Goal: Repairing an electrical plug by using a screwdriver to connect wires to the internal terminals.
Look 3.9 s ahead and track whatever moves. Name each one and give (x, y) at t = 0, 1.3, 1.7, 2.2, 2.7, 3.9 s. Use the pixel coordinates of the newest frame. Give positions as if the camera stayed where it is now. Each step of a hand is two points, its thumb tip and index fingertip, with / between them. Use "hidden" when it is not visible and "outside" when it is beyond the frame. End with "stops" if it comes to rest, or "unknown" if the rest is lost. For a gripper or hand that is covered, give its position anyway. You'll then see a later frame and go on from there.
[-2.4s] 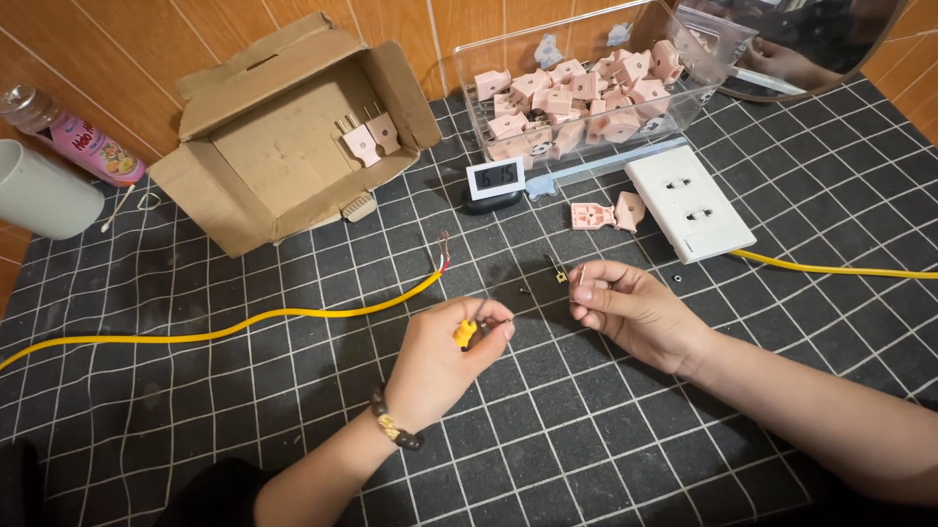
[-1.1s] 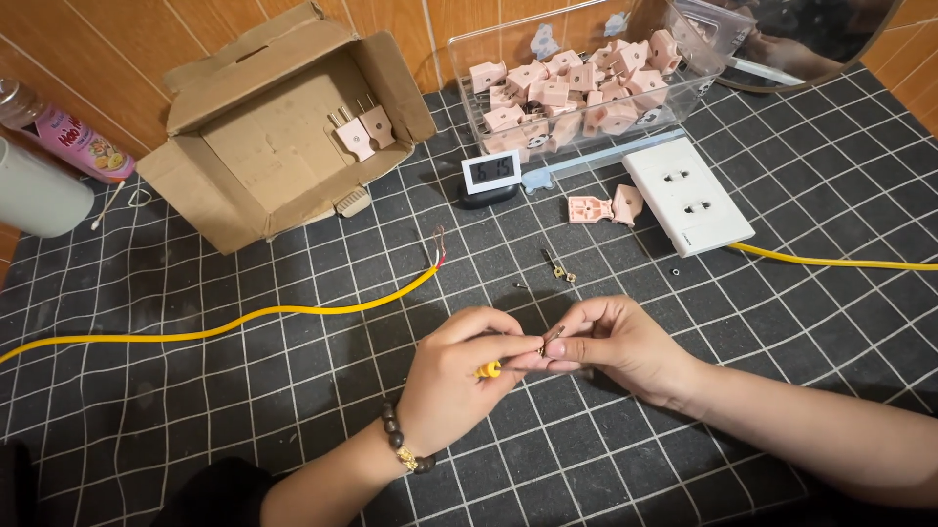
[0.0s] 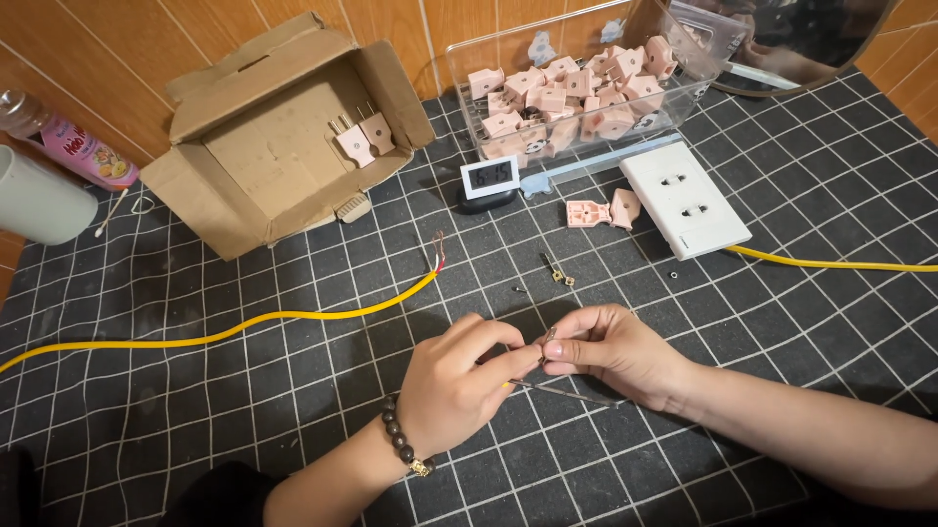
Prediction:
yellow and blue screwdriver: (511, 385) (461, 302) (464, 306) (471, 298) (467, 310) (476, 315)
brass plug pin with terminal: (547, 340) (568, 283) stops
left hand: (506, 357)/(534, 356) (452, 291)/(459, 300) (454, 299)/(463, 306) (464, 313)/(475, 311) (457, 310)/(465, 303) (475, 328)/(498, 318)
right hand: (551, 353)/(544, 346) (572, 278)/(572, 275) (568, 289)/(568, 286) (567, 287)/(564, 284) (561, 291)/(558, 287) (563, 281)/(558, 280)

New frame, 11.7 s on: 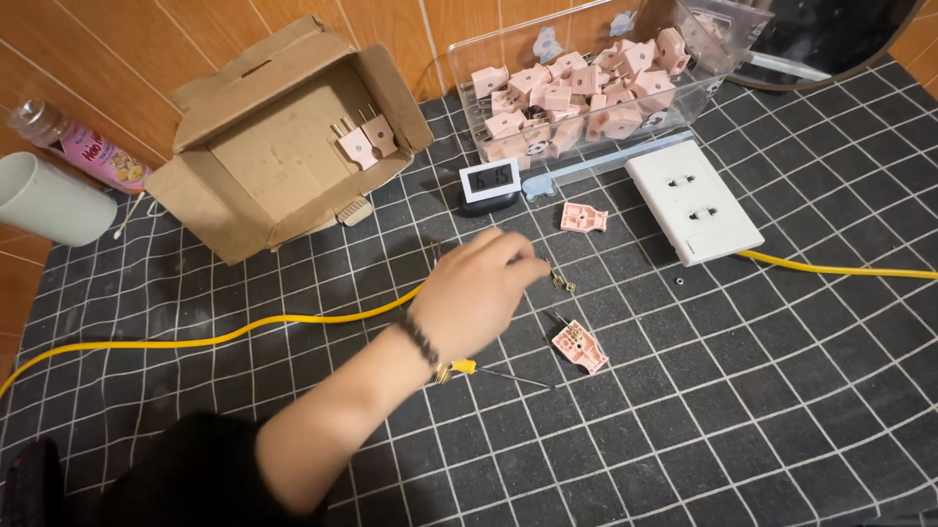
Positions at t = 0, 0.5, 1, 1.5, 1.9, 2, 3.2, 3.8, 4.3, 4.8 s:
brass plug pin with terminal: (557, 277) hidden hidden hidden (528, 290) (528, 286) (543, 277) (541, 284) (547, 266) (548, 279)
left hand: (520, 278)/(538, 276) (560, 294)/(556, 292) (522, 273)/(527, 276) (498, 266)/(508, 265) (520, 281)/(521, 271) (526, 284)/(527, 271) (517, 293)/(518, 284) (531, 292)/(536, 291) (520, 288)/(526, 283) (529, 291)/(538, 288)

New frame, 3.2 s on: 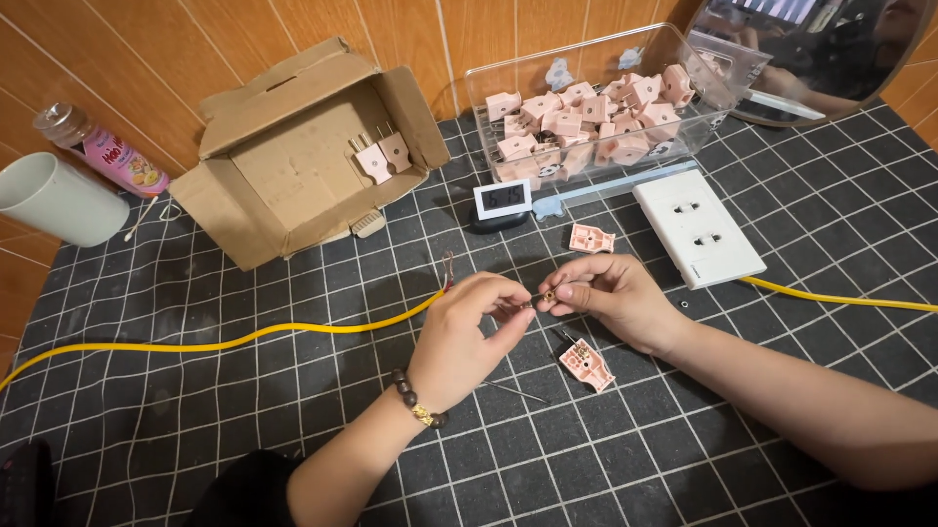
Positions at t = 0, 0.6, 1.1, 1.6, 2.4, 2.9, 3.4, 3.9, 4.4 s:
yellow and blue screwdriver: (495, 385) (495, 385) (495, 385) (495, 385) (495, 385) (495, 385) (495, 385) (495, 385) (473, 377)
left hand: (525, 311)/(526, 302) (539, 310)/(544, 309) (528, 305)/(535, 301) (537, 309)/(547, 306) (532, 306)/(541, 295) (540, 312)/(548, 305) (537, 306)/(540, 294) (539, 305)/(555, 297) (459, 369)/(464, 343)
right hand: (556, 292)/(547, 281) (550, 308)/(548, 297) (552, 299)/(542, 279) (548, 309)/(544, 298) (542, 313)/(540, 304) (543, 309)/(543, 303) (544, 306)/(539, 296) (545, 303)/(540, 297) (551, 301)/(549, 295)

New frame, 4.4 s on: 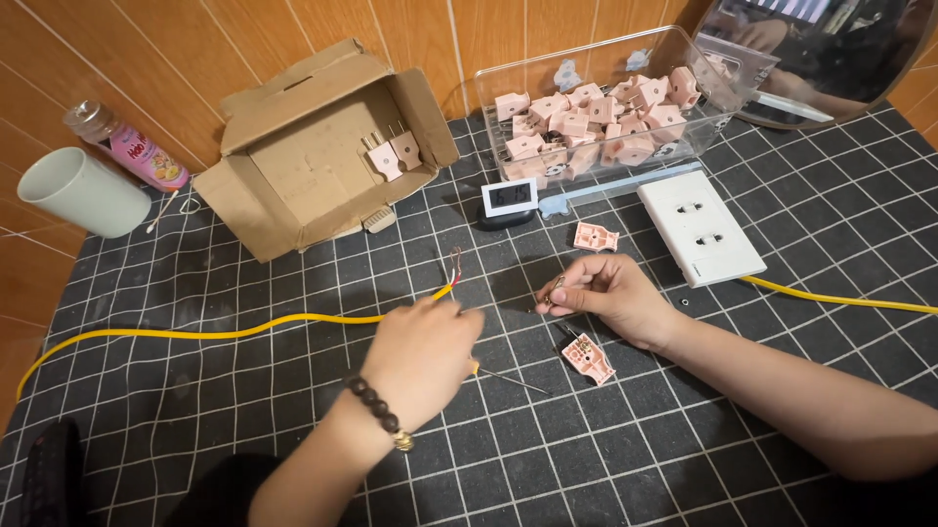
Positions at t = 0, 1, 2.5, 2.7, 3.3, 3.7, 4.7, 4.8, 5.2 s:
yellow and blue screwdriver: (475, 367) (458, 271) (480, 290) (480, 293) (483, 292) (481, 290) (467, 258) (470, 259) (505, 286)
brass plug pin with terminal: (554, 290) (556, 281) (558, 282) (559, 280) (560, 276) (560, 277) (564, 262) (565, 263) (556, 274)
left hand: (462, 361)/(468, 337) (466, 272)/(465, 264) (468, 290)/(474, 283) (484, 303)/(495, 280) (474, 300)/(487, 288) (473, 300)/(483, 285) (459, 269)/(466, 250) (468, 270)/(472, 257) (494, 309)/(507, 291)
right hand: (552, 298)/(551, 292) (558, 284)/(552, 273) (558, 284)/(551, 273) (558, 280)/(552, 270) (558, 279)/(552, 268) (559, 277)/(552, 269) (563, 270)/(553, 262) (562, 271)/(552, 262) (554, 283)/(546, 278)

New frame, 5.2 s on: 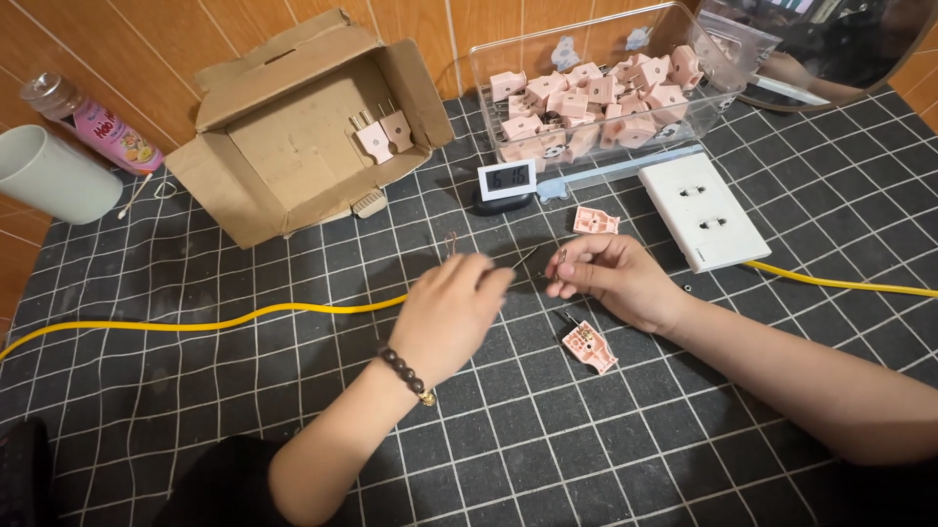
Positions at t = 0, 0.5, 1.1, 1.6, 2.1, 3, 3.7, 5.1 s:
yellow and blue screwdriver: (506, 272) (479, 292) stops
brass plug pin with terminal: (582, 332) (582, 332) (582, 332) (582, 332) (579, 333) (578, 325) hidden (631, 259)
brass plug pin with terminal: (560, 259) (551, 300) (566, 333) (571, 337) (569, 340) (570, 333) (573, 333) (618, 260)
pink plug casing half: (589, 347) (589, 347) (589, 347) (589, 347) (581, 339) (589, 347) (580, 352) (623, 284)
pink plug casing half: (595, 221) (595, 221) (595, 221) (595, 221) (595, 221) (595, 221) (595, 221) (555, 329)
left hand: (495, 297)/(508, 278) (537, 300)/(551, 296) (553, 327)/(565, 329) (545, 333)/(559, 338) (541, 339)/(551, 344) (550, 324)/(560, 336) (568, 330)/(556, 319) (558, 345)/(562, 331)
right hand: (558, 269)/(548, 264) (549, 316)/(537, 300) (573, 261)/(544, 262) (561, 270)/(541, 270) (568, 364)/(581, 330) (568, 340)/(557, 354) (562, 353)/(550, 352) (629, 261)/(598, 281)

